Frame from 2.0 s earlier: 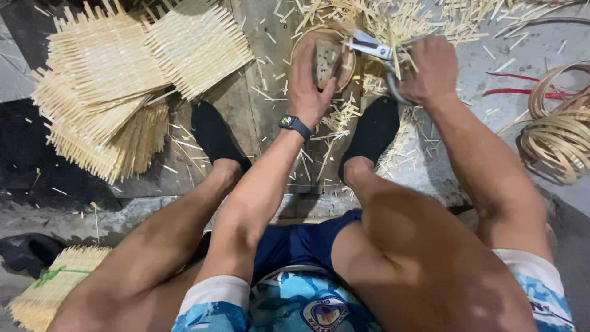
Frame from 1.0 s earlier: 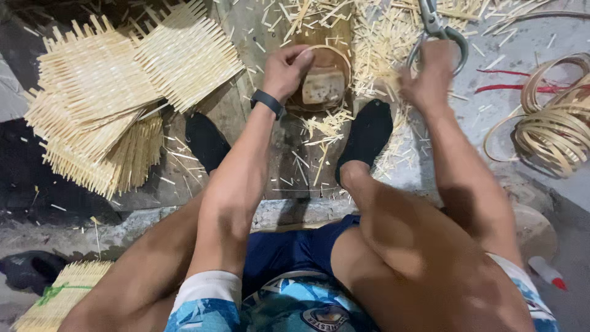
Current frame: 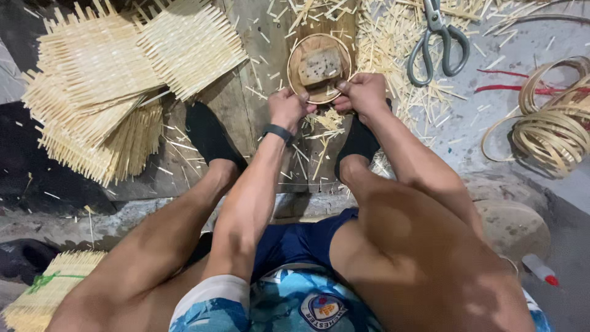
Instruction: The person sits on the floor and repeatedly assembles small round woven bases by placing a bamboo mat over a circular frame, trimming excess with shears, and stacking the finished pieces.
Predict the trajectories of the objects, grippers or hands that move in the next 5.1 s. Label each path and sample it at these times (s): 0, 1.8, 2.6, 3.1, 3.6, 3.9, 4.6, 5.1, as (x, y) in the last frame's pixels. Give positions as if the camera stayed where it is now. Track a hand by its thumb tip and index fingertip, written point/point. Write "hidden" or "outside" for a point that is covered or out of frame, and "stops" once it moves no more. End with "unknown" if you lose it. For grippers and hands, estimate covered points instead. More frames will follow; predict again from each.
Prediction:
round wooden mold with handle: (320, 66) (425, 85) (299, 74) hidden hidden hidden hidden hidden
woven bamboo mat: (192, 46) (192, 46) (184, 42) (296, 60) (306, 63) (322, 68) stops
bunch of bamboo rings: (548, 140) (548, 140) (548, 140) (548, 140) (548, 140) (548, 140) (527, 130) (522, 166)
left hand: (305, 94)/(305, 88) outside (230, 67)/(227, 25) (300, 97)/(312, 84) (276, 70)/(270, 63) (240, 63)/(227, 49) (229, 62)/(225, 56) (213, 66)/(211, 65)
right hand: (340, 83)/(342, 89) (413, 85)/(456, 72) (345, 68)/(345, 66) (347, 64)/(347, 61) (339, 72)/(343, 64) (507, 80)/(550, 72) (467, 137)/(494, 127) (560, 118)/(569, 125)

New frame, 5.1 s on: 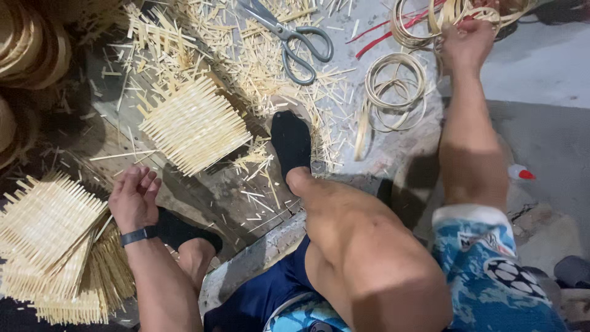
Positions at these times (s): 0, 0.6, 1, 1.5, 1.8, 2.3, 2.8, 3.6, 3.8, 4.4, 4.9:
thin bamboo ring: hidden hidden (340, 107) (308, 89) (215, 69) (153, 136) (126, 169) (155, 157) (154, 153) (183, 153) (182, 138)
left hand: (132, 170)/(133, 168) (132, 144)/(118, 139) (306, 93)/(303, 68) (266, 76)/(273, 64) (205, 83)/(218, 66) (154, 129)/(147, 113) (40, 135)/(111, 175) (75, 131)/(93, 140) (79, 128)/(97, 137) (122, 130)/(164, 128) (93, 133)/(118, 151)
right hand: (446, 27)/(458, 26) (451, 26)/(452, 22) (379, 91)/(377, 78) (387, 75)/(379, 72) (457, 13)/outside (173, 151)/(143, 136) (129, 169)/(130, 165) (136, 96)/(162, 123) (138, 90)/(169, 114) (166, 75)/(202, 98) (172, 98)/(205, 112)

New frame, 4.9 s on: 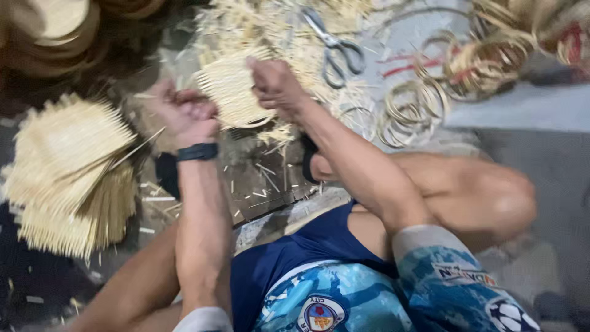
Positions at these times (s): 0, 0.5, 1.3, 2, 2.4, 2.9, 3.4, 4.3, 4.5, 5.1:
thin bamboo ring: hidden hidden (278, 91) (269, 129) (231, 88) (248, 98) (245, 98) (250, 101) (249, 101) (248, 96)
left hand: (169, 77)/(180, 97) (173, 84)/(182, 81) (247, 59)/(258, 58) (209, 66)/(236, 103) (173, 69)/(195, 75) (210, 67)/(219, 82) (221, 103)/(215, 101) (226, 108)/(219, 108) (225, 108)/(218, 107) (237, 77)/(234, 72)
right hand: (250, 63)/(266, 84) (372, 31)/(366, 33) (294, 71)/(286, 67) (242, 98)/(241, 93) (269, 40)/(259, 61) (264, 63)/(269, 77) (267, 84)/(266, 76) (271, 86)/(272, 82) (271, 87)/(272, 84) (253, 120)/(261, 133)

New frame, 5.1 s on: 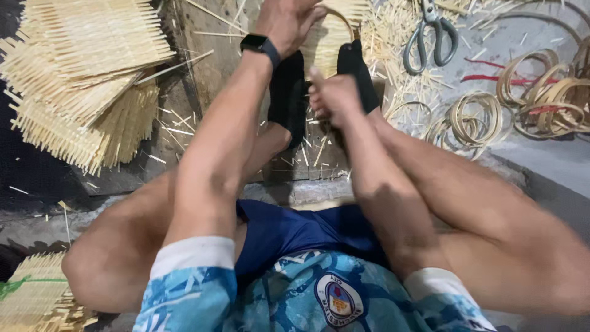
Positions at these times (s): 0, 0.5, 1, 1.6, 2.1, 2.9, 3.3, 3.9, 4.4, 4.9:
metal shears: (430, 18) (430, 18) (430, 18) (430, 18) (430, 18) (430, 18) (430, 18) (424, 67) (381, 69) (379, 59)
round wooden mold with handle: hidden hidden hidden hidden hidden hidden (339, 52) (319, 76) (334, 62) (339, 65)
woven bamboo mat: (324, 39) (327, 49) (329, 45) (325, 43) (321, 48) (321, 54) (338, 49) (316, 75) (330, 60) (334, 64)
thin bamboo ring: (323, 42) (322, 57) (323, 51) (320, 48) (320, 51) (321, 55) (319, 63) (316, 75) (330, 60) (334, 64)
left hand: (319, 12)/(317, 4) (317, 17)/(318, 9) (319, 10)/(319, 2) (317, 5)/(315, 7) (318, 8)/(312, 6) (293, 24)/(282, 11) (319, 67)/(333, 64) (321, 96)/(323, 61) (339, 91)/(330, 42) (341, 90)/(346, 52)
right hand: (313, 73)/(316, 92) (313, 85)/(312, 97) (317, 78)/(318, 82) (334, 57)/(336, 64) (334, 9)/(341, 11) outside (453, 77)/(464, 70) (411, 97)/(431, 85) (383, 86)/(399, 70) (389, 74)/(406, 64)

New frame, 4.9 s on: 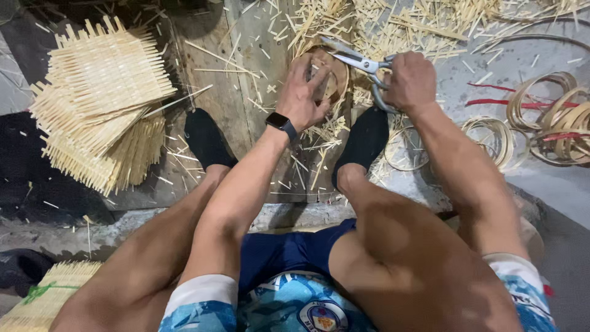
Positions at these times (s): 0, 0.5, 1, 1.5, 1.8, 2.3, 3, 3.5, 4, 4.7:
metal shears: (371, 67) (376, 64) (371, 63) (359, 63) (364, 66) (366, 65) (357, 63) (371, 63) (432, 38) (432, 38)
round wooden mold with handle: (324, 78) (322, 74) (319, 75) (311, 74) (308, 73) (312, 76) (311, 77) (311, 78) (313, 89) (313, 89)
woven bamboo mat: (321, 76) (319, 71) (316, 74) (311, 74) (307, 73) (310, 76) (307, 74) (306, 75) (310, 83) (316, 90)
thin bamboo ring: (321, 76) (319, 71) (316, 74) (311, 74) (307, 73) (310, 76) (307, 74) (306, 75) (310, 83) (316, 90)
left hand: (326, 103)/(330, 65) (324, 99)/(311, 56) (312, 95)/(311, 53) (331, 93)/(324, 63) (326, 93)/(320, 65) (316, 100)/(323, 73) (315, 94)/(310, 60) (307, 99)/(318, 67) (303, 61)/(302, 54) (293, 107)/(298, 105)
right hand: (382, 83)/(400, 72) (394, 75)/(404, 66) (384, 82)/(405, 66) (373, 80)/(392, 63) (373, 79)/(395, 65) (380, 81)/(399, 68) (371, 80)/(394, 65) (387, 74)/(396, 69) (365, 86)/(370, 73) (340, 99)/(342, 101)

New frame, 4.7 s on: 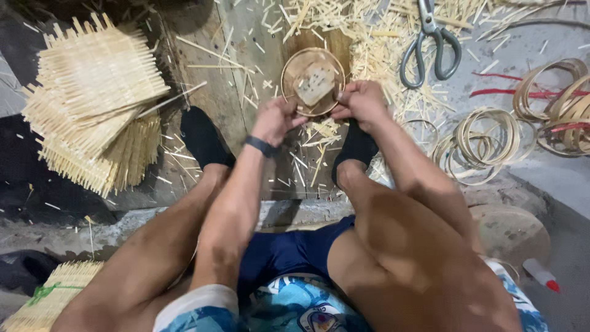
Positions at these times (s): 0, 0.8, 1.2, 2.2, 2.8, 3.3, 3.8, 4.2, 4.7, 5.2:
round wooden mold with handle: (313, 81) (334, 96) (416, 81) (326, 67) (323, 61) (323, 61) (323, 61) hidden hidden hidden
woven bamboo mat: (313, 83) (333, 80) (346, 57) hidden hidden hidden hidden hidden hidden hidden
woven bamboo mat: (103, 68) (103, 68) (103, 68) (99, 59) (96, 62) (116, 53) (230, 59) (319, 64) (317, 65) (296, 64)
thin bamboo ring: (313, 83) (333, 80) (346, 57) hidden hidden hidden hidden hidden hidden hidden
left hand: (290, 101)/(296, 99) (335, 71)/(332, 55) (357, 4)/(349, 9) (148, 65)/(132, 35) (132, 74)/(127, 70) (156, 85)/(135, 55) unknown
right hand: (338, 92)/(340, 94) (336, 92)/(340, 89) (444, 84)/(416, 78) (353, 73)/(347, 82) (364, 75)/(356, 81) (365, 76)/(358, 81) (374, 68)/(362, 73) (345, 69)/(352, 58) (346, 71)/(358, 57) (507, 118)/(529, 111)

